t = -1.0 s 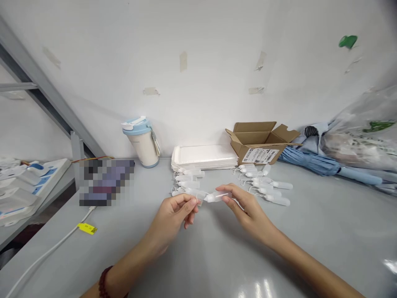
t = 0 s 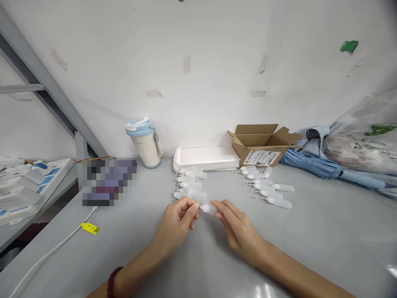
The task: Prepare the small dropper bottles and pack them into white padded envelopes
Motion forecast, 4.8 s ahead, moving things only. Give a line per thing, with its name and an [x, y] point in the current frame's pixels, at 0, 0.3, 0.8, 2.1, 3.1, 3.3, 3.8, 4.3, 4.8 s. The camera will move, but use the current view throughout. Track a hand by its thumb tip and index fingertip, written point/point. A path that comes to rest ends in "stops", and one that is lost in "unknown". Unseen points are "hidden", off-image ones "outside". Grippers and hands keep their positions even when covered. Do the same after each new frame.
small translucent dropper bottle: [210, 209] [213, 200] [212, 203] [209, 185] stops
small translucent dropper bottle: [268, 172] [268, 172] [268, 172] [272, 172] [221, 198] [219, 201] [218, 203] [218, 210] [217, 215]
left hand: [199, 203]/[198, 217] [193, 194]/[197, 200] [195, 203]/[197, 209] [185, 192]/[185, 185] [200, 204]/[204, 210] [202, 201]/[204, 211] [200, 201]/[204, 212] [203, 212]/[204, 223] [204, 216]/[204, 228]
right hand: [221, 215]/[208, 204] [223, 206]/[213, 196] [224, 206]/[214, 197] [275, 175]/[265, 172] [229, 202]/[216, 193] [227, 204]/[215, 195] [226, 207]/[213, 198] [234, 212]/[214, 209] [235, 219]/[212, 213]

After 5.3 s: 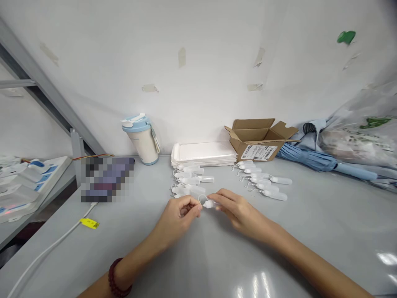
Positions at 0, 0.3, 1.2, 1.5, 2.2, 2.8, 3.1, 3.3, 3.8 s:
small translucent dropper bottle: [211, 204] [202, 182] hidden hidden hidden hidden hidden hidden hidden
small translucent dropper bottle: [282, 180] [282, 180] [277, 177] [262, 165] [217, 196] [214, 201] [214, 200] [214, 201] [214, 207]
left hand: [201, 205]/[201, 214] [187, 189]/[190, 194] [181, 184]/[182, 182] [185, 187]/[187, 185] [198, 197]/[205, 206] [200, 195]/[207, 205] [201, 195]/[207, 206] [201, 196]/[208, 207] [203, 207]/[204, 222]
right hand: [220, 206]/[207, 200] [228, 191]/[221, 179] [281, 177]/[275, 176] [258, 166]/[255, 162] [221, 200]/[212, 196] [218, 203]/[209, 201] [219, 203]/[210, 200] [219, 204]/[210, 201] [220, 212]/[207, 207]

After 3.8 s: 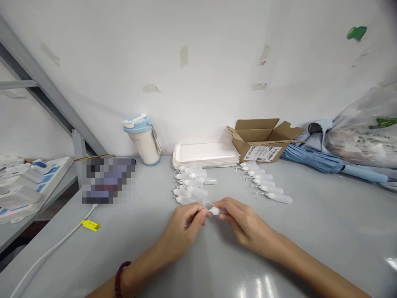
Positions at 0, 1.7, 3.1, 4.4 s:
small translucent dropper bottle: hidden hidden [252, 170] [218, 198]
right hand: [223, 215]/[210, 210] [256, 167]/[251, 161] [251, 171]/[246, 167] [225, 201]/[216, 196]

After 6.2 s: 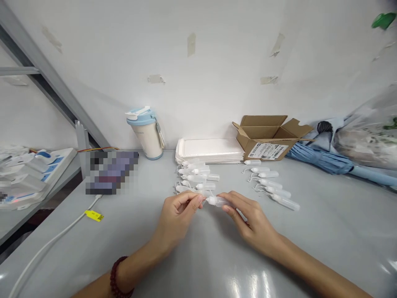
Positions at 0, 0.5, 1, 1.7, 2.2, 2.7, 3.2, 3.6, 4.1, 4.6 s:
small translucent dropper bottle: [252, 162] [252, 162] [252, 162] [252, 162] [251, 162] [235, 180] [226, 196] [221, 202] [221, 202] [220, 208]
left hand: [202, 196]/[202, 209] [199, 193]/[204, 206] [203, 196]/[204, 203] [196, 191]/[197, 197] [179, 173]/[180, 173] [194, 193]/[199, 184] [202, 199]/[206, 196] [205, 199]/[206, 202] [205, 200]/[205, 205] [205, 206]/[208, 212]
right hand: [225, 206]/[215, 202] [226, 205]/[215, 199] [226, 204]/[215, 199] [231, 191]/[223, 187] [254, 162]/[247, 161] [241, 176]/[234, 175] [232, 187]/[226, 197] [223, 198]/[221, 204] [223, 198]/[221, 205] [220, 203]/[219, 210]

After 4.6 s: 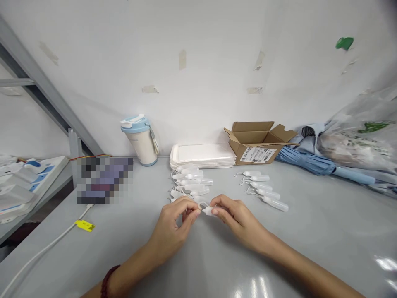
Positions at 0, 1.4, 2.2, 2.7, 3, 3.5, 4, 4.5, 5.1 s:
small translucent dropper bottle: [252, 174] [252, 174] [251, 173] [230, 183] [221, 193] [218, 198] [217, 199] stops
left hand: [197, 210]/[201, 216] [176, 184]/[177, 186] [172, 183]/[176, 180] [192, 202]/[198, 194] [196, 206]/[202, 205] [198, 205]/[203, 212] [199, 205]/[202, 212] [201, 205]/[202, 215] [200, 203]/[199, 215]
right hand: [212, 207]/[212, 213] [252, 171]/[247, 171] [254, 172]/[247, 171] [236, 180]/[230, 177] [232, 194]/[224, 192] [231, 198]/[223, 197] [231, 199]/[224, 198] [229, 203]/[221, 204] [230, 204]/[222, 204]

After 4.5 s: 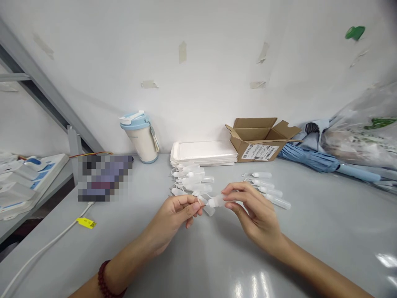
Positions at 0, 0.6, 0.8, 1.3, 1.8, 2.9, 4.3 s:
left hand: [202, 203]/[204, 213] [201, 202]/[201, 213] [201, 202]/[201, 214] [201, 202]/[201, 214] [199, 201]/[199, 214] [198, 201]/[199, 213] [178, 172]/[167, 158]
right hand: [231, 202]/[224, 203] [233, 202]/[224, 203] [233, 202]/[224, 203] [232, 205]/[224, 207] [228, 208]/[219, 214] [223, 207]/[219, 213] [257, 174]/[253, 175]

